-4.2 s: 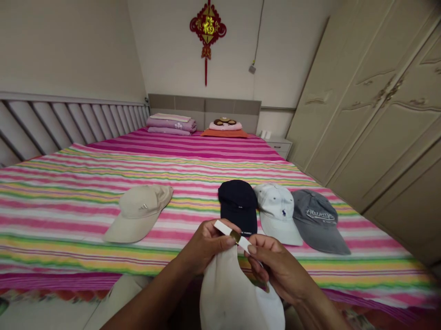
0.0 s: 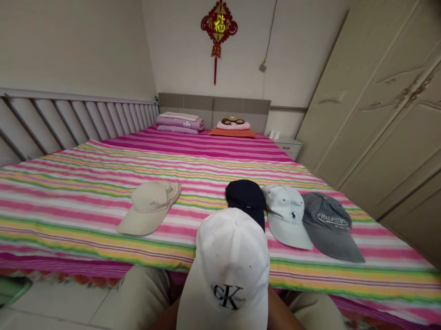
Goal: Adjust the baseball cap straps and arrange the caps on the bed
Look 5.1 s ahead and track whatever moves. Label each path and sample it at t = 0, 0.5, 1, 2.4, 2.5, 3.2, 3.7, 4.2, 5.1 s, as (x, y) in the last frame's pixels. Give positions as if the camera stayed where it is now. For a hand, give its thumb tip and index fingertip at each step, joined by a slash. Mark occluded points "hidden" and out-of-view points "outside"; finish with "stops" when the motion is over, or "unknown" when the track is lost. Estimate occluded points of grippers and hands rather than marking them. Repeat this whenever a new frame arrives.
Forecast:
white CK baseball cap: hidden hidden (220, 241) (210, 199) (211, 199) (211, 201) (210, 198) (212, 201) (212, 201)
beige baseball cap: (150, 205) (150, 205) (150, 205) (150, 205) (150, 205) (150, 205) (150, 205) (150, 206) (210, 233)

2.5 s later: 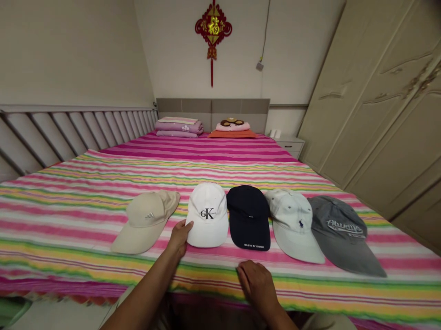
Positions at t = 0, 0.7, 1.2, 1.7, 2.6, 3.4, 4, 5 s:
beige baseball cap: (145, 219) (145, 219) (145, 219) (145, 221) (207, 254) (248, 304) (249, 320) outside
left hand: (195, 221)/(193, 220) (204, 243)/(187, 223) (194, 241)/(185, 227) (132, 255)/(132, 254) (192, 323)/(191, 309) (205, 269)/(213, 260) (210, 269)/(219, 261) (240, 269)/(237, 269)
right hand: (241, 267)/(239, 272) (252, 261)/(247, 257) (249, 264)/(247, 254) (242, 266)/(240, 265) (234, 262)/(228, 232) (295, 285)/(276, 261) (293, 295)/(279, 273) (285, 268)/(281, 278)

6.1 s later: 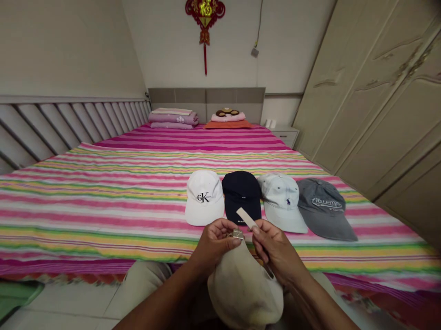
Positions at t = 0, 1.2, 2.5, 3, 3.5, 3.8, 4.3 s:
left hand: (241, 241)/(236, 230) (236, 243)/(233, 230) (239, 247)/(235, 235) (242, 247)/(238, 235) (241, 250)/(237, 238) (239, 249)/(235, 237) (241, 256)/(240, 247)
right hand: (253, 226)/(253, 234) (249, 235)/(255, 246) (245, 237)/(249, 243) (243, 236)/(246, 244) (242, 240)/(247, 247) (243, 242)/(249, 249) (242, 247)/(250, 252)

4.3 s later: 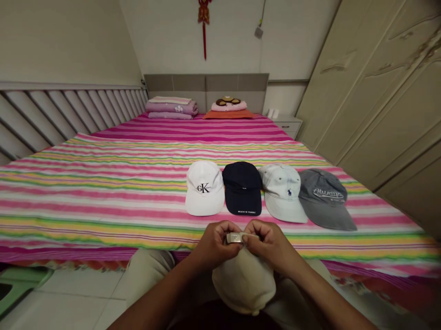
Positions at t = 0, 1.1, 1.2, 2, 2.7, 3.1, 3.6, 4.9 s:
beige baseball cap: (243, 277) (244, 277) (244, 277) (243, 278) (244, 279) (244, 277) (245, 280) (243, 287)
left hand: (241, 245)/(240, 236) (242, 245)/(240, 237) (242, 246)/(242, 237) (239, 241)/(237, 236) (242, 241)/(239, 238) (243, 241)/(242, 238) (243, 247)/(237, 235) (250, 232)/(239, 242)
right hand: (242, 236)/(250, 242) (244, 238)/(251, 235) (244, 237)/(252, 234) (245, 240)/(252, 234) (247, 239)/(252, 235) (246, 239)/(252, 233) (246, 243)/(248, 231) (249, 248)/(255, 249)

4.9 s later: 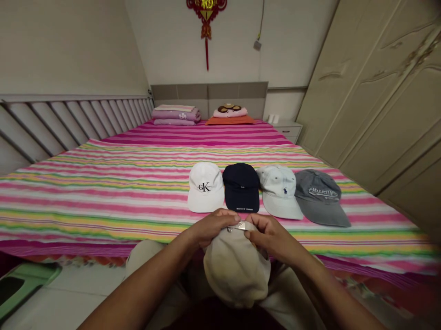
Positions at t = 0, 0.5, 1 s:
beige baseball cap: (236, 265) (247, 259) (243, 249)
left hand: (243, 219)/(234, 229) (210, 222)/(207, 235) (223, 212)/(235, 214)
right hand: (242, 233)/(248, 235) (256, 210)/(259, 219) (245, 195)/(250, 207)

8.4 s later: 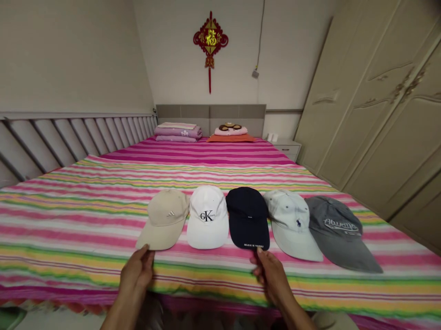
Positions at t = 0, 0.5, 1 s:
left hand: (149, 246)/(144, 245) (160, 241)/(156, 232) (186, 249)/(185, 248)
right hand: (257, 247)/(257, 256) (257, 244)/(263, 247) (232, 251)/(233, 253)

